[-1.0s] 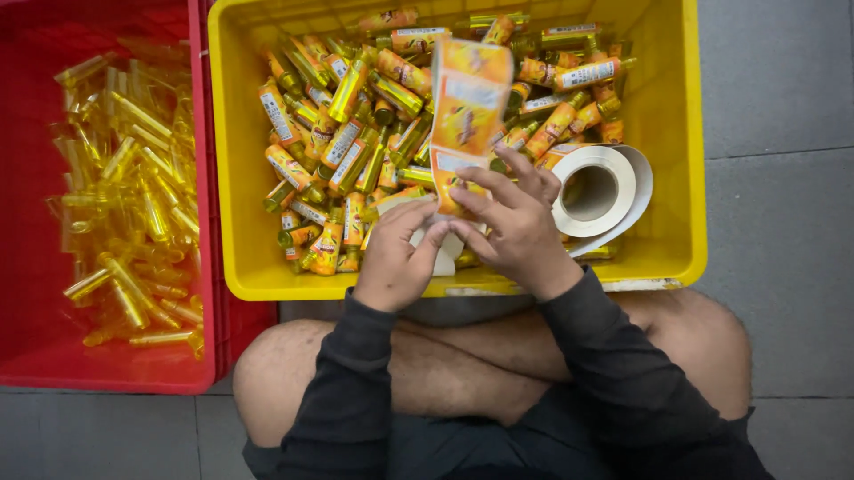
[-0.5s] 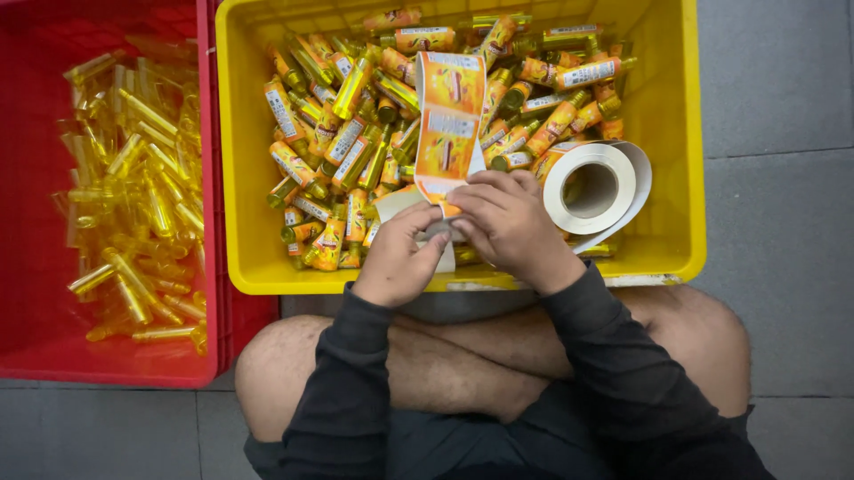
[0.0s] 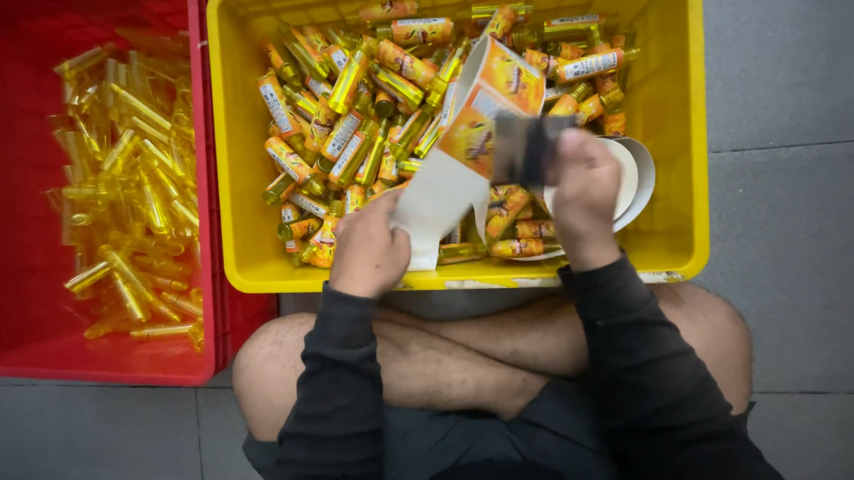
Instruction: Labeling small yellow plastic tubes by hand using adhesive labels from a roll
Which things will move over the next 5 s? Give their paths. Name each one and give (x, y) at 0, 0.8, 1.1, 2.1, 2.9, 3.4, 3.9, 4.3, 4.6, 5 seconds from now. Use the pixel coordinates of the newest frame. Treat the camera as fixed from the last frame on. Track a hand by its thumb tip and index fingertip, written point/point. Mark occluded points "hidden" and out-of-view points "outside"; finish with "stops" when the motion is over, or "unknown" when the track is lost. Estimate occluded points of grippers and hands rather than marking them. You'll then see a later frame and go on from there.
orange adhesive label: (526, 149) (426, 222) (292, 280) (160, 291) (471, 222) (479, 212) (492, 228) (502, 209) stops
small yellow plastic tube: hidden hidden hidden (178, 357) (341, 229) (380, 222) (434, 197) (433, 190) (440, 196) (434, 199)
white label backing strip: (456, 163) (476, 132) stops
left hand: (402, 229)/(404, 193) (402, 255)/(415, 241) (264, 305)/(261, 280) (155, 362)/(141, 352) (326, 233)/(317, 201) (388, 238)/(357, 191) (425, 203)/(422, 162) (448, 210)/(424, 155) (440, 214)/(419, 164) (434, 215)/(427, 166)
right hand: (569, 140)/(556, 157) (438, 256)/(456, 178) (313, 271)/(326, 267) (168, 280)/(176, 283) (483, 225)/(487, 212) (497, 213)/(499, 200) (506, 226)/(495, 200) (506, 219)/(510, 190) (507, 195)/(505, 180) (510, 192)/(510, 182)

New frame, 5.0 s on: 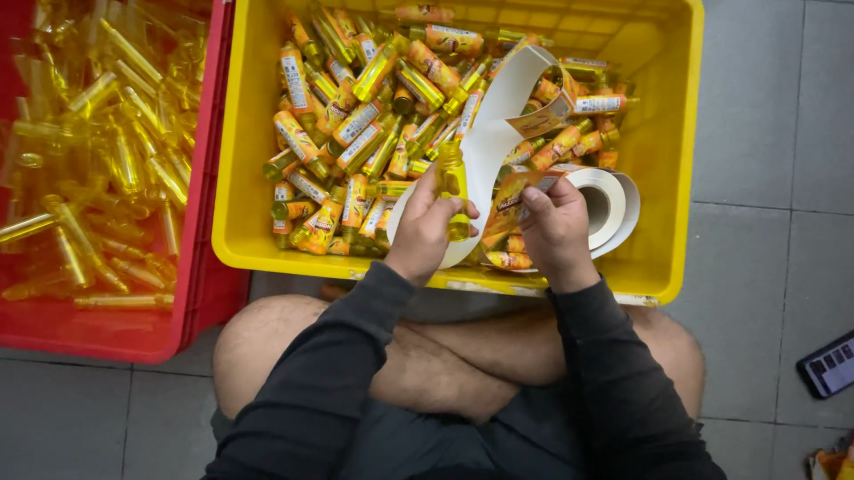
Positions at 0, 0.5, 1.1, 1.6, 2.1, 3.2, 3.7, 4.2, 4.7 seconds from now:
orange adhesive label: (515, 203) (505, 207) (499, 209) (499, 210) (500, 214) (499, 219) (496, 221) (489, 220) (493, 209)
left hand: (453, 204)/(450, 157) (445, 194)/(447, 157) (447, 192)/(455, 157) (454, 192)/(459, 155) (439, 194)/(450, 163) (450, 186)/(480, 173) (445, 187)/(475, 180) (447, 185)/(480, 180) (495, 250)/(477, 177)
right hand: (528, 192)/(528, 183) (504, 197)/(509, 191) (496, 199)/(505, 195) (497, 199)/(505, 195) (510, 196)/(514, 201) (502, 207)/(509, 206) (500, 207)/(505, 207) (496, 210)/(503, 199) (496, 211)/(507, 181)

